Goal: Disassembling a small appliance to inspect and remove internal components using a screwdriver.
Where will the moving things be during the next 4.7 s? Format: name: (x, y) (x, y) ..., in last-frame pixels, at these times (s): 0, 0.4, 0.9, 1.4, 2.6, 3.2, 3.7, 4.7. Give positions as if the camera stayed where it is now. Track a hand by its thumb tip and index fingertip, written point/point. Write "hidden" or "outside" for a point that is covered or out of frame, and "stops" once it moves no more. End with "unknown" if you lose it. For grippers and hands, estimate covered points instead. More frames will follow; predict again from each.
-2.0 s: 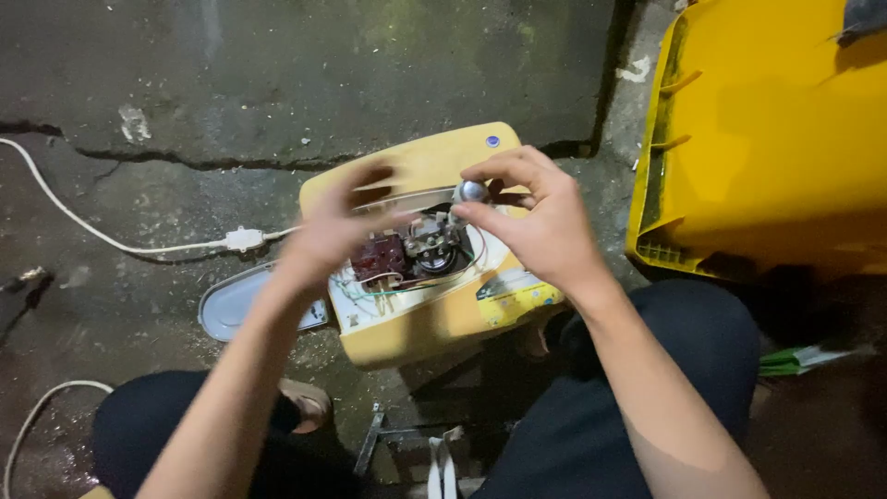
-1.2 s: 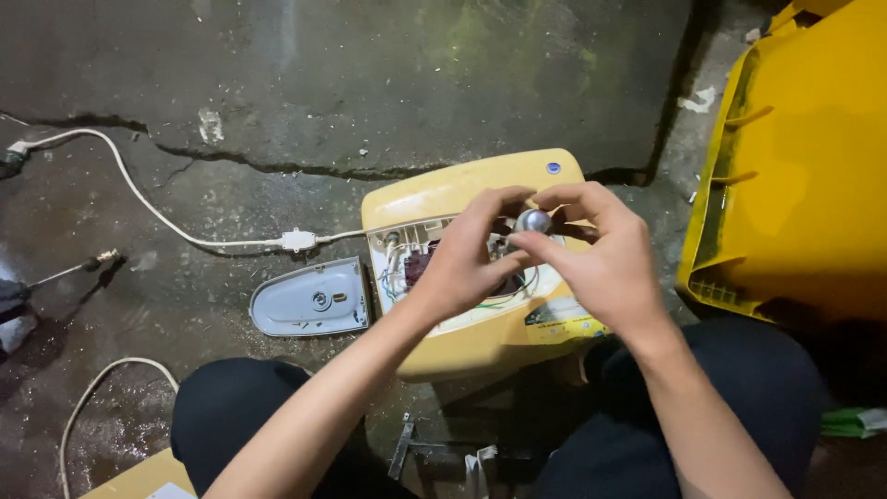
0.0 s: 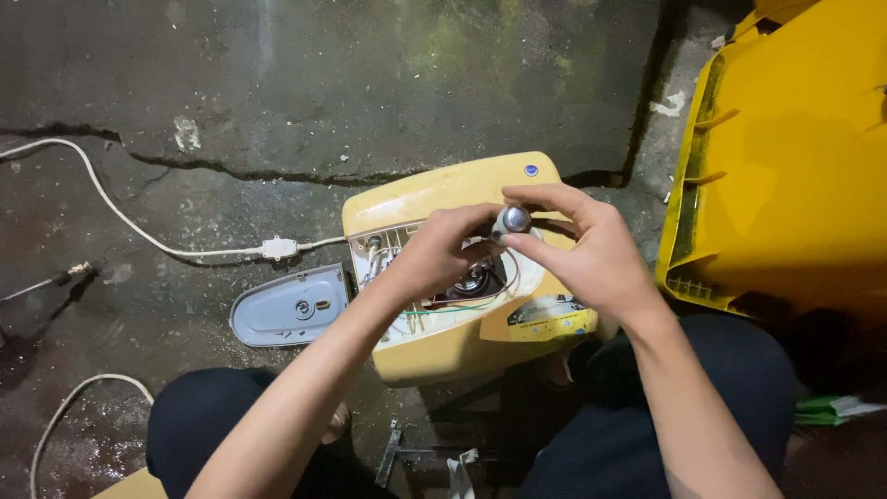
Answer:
gray-handled screwdriver: (509, 225) (508, 227) (491, 221) (504, 226) (533, 231) (513, 223) (496, 215) (506, 220)
left hand: (502, 250)/(519, 217) (512, 255)/(511, 206) (509, 256)/(506, 198) (495, 257)/(510, 233) (503, 269)/(516, 223) (506, 256)/(510, 234) (497, 254)/(494, 238) (480, 254)/(487, 233)
right hand: (504, 245)/(503, 196) (505, 247)/(501, 198) (505, 239)/(498, 196) (497, 247)/(502, 198) (510, 248)/(508, 192) (488, 243)/(504, 170) (498, 232)/(495, 178) (512, 239)/(500, 188)

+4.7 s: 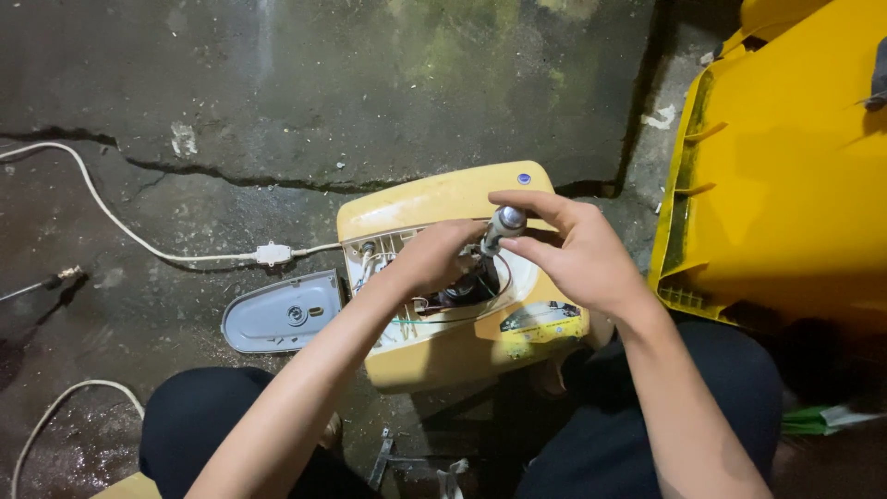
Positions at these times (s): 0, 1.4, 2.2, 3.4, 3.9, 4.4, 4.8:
left hand: (473, 264)/(480, 243) (495, 257)/(497, 211) (497, 255)/(506, 223) (497, 261)/(485, 226) (492, 262)/(498, 245) (491, 258)/(480, 242) (495, 255)/(489, 229)
right hand: (505, 249)/(493, 199) (480, 256)/(497, 201) (504, 257)/(492, 190) (489, 246)/(503, 210) (489, 243)/(488, 197) (481, 253)/(490, 221) (489, 242)/(493, 215)

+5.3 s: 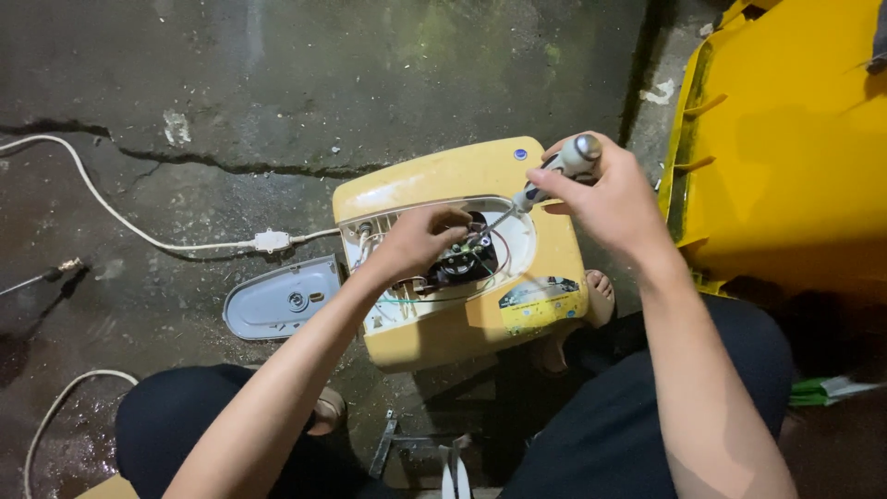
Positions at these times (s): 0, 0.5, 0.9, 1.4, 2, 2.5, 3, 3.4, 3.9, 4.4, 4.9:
gray-handled screwdriver: (541, 189) (547, 192) (502, 201) (430, 223) (403, 223) (466, 197) (470, 196) (447, 219) (447, 220) (438, 219) (436, 224)
small metal screw: hidden (463, 264) (424, 277) (335, 262) (306, 254) (297, 302) hidden hidden hidden hidden hidden
left hand: (463, 234)/(468, 220) (449, 262)/(471, 247) (418, 289)/(433, 270) (334, 267)/(341, 258) (297, 260)/(310, 247) (292, 312)/(291, 312) (293, 237)/(285, 218) (409, 251)/(410, 238) (419, 253)/(433, 232) (429, 231)/(430, 199) (430, 238)/(429, 213)
right hand: (532, 176)/(549, 159) (572, 140)/(569, 156) (526, 154)/(516, 164) (461, 183)/(452, 200) (439, 189)/(433, 200) (506, 167)/(492, 174) (472, 178)/(479, 164) (414, 234)/(437, 211) (407, 231)/(433, 221) (425, 226)/(436, 221) (423, 235)/(435, 222)

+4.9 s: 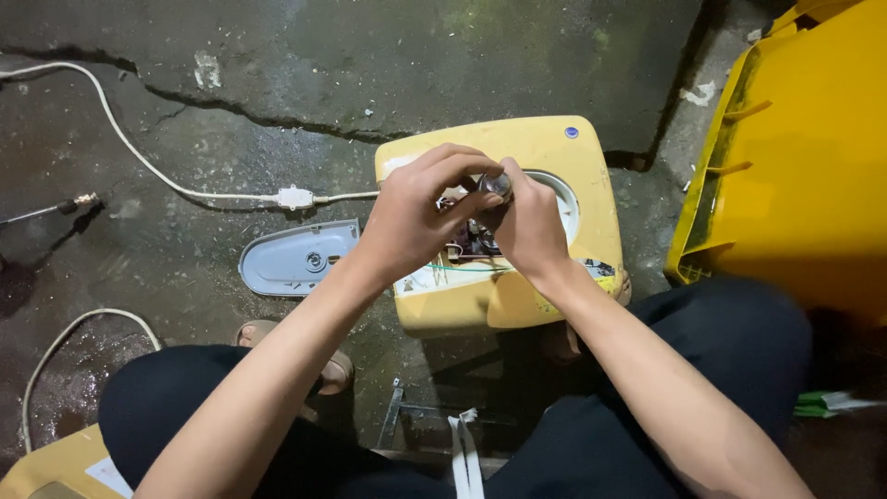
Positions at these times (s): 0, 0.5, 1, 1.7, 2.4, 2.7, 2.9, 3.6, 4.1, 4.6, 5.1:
left hand: (494, 195)/(498, 169) (493, 193)/(497, 169) (496, 196)/(509, 171) (510, 202)/(513, 175) (516, 187)/(512, 164) (517, 198)/(515, 171) (502, 196)/(527, 181) (508, 182)/(518, 160) (500, 177)/(505, 157) (497, 186)/(519, 164) (511, 183)/(500, 166)
right hand: (473, 199)/(488, 186) (481, 195)/(486, 181) (475, 196)/(486, 185) (489, 219)/(497, 175) (509, 203)/(504, 195) (515, 207)/(491, 202) (522, 208)/(485, 185) (482, 208)/(486, 172) (481, 199)/(488, 173) (501, 211)/(483, 181) (505, 195)/(498, 164)

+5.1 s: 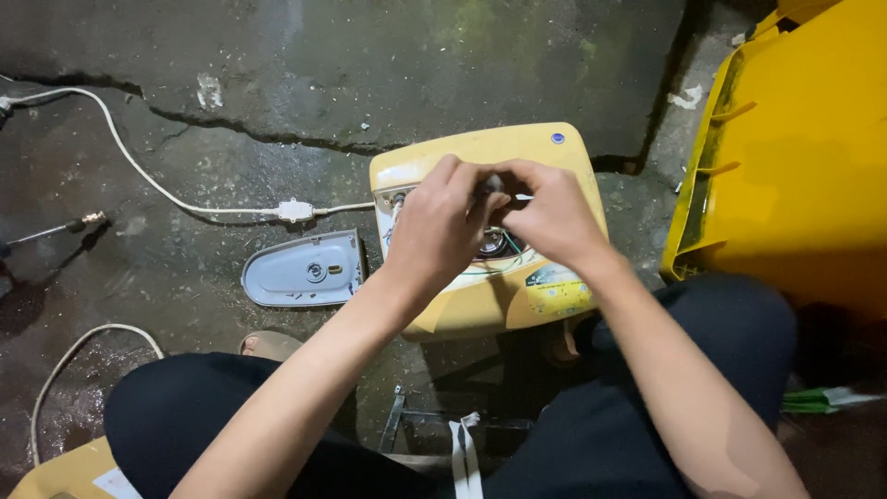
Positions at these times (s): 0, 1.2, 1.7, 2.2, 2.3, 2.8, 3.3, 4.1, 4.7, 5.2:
gray-handled screwdriver: (489, 187) (501, 192) (487, 194) (494, 196) (497, 202) (497, 193) (507, 194) (486, 197) (483, 187) (503, 183)
left hand: (498, 193)/(488, 178) (502, 204)/(499, 178) (516, 209)/(513, 166) (492, 210)/(519, 180) (496, 212)/(514, 186) (494, 197)/(512, 175) (504, 202)/(527, 175) (503, 214)/(491, 180) (486, 193)/(476, 169) (498, 194)/(514, 142)
right hand: (494, 205)/(486, 175) (500, 225)/(485, 204) (502, 217)/(485, 214) (487, 230)/(482, 217) (489, 233)/(477, 213) (479, 224)/(478, 190) (478, 224)/(474, 191) (508, 225)/(487, 186) (478, 218)/(472, 202) (488, 219)/(480, 191)

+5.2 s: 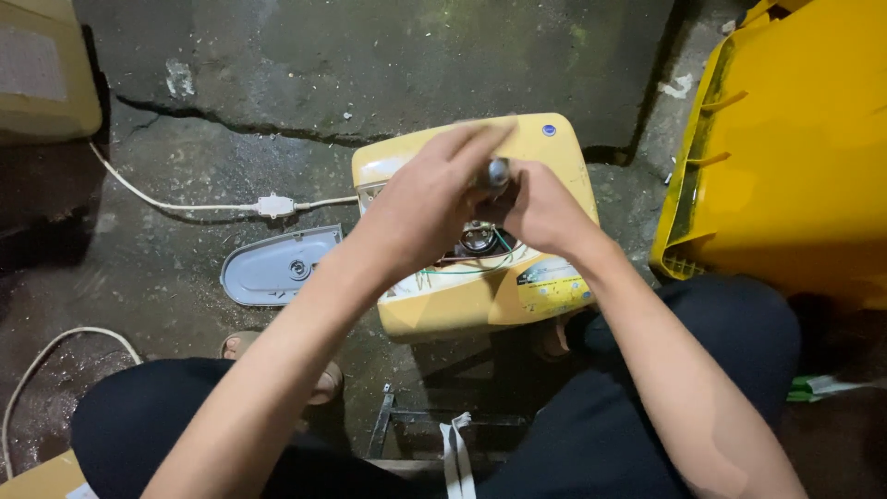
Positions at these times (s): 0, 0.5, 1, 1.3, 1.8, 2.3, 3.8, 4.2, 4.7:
gray-handled screwdriver: (492, 177) (479, 186) (487, 182) (476, 172) (472, 183) (480, 186) (469, 186) stops
left hand: (488, 189)/(503, 135) (490, 204)/(499, 165) (496, 205)/(507, 152) (484, 184)/(464, 161) (494, 184)/(468, 170) (490, 193)/(466, 165) (473, 210)/(493, 177) (474, 208)/(480, 169) (488, 208)/(495, 151)
right hand: (477, 214)/(469, 185) (475, 213)/(468, 200) (475, 214)/(480, 173) (467, 199)/(467, 177) (476, 211)/(457, 183) (487, 210)/(461, 179) (471, 226)/(456, 177) (479, 217)/(470, 173) (482, 211)/(463, 179)

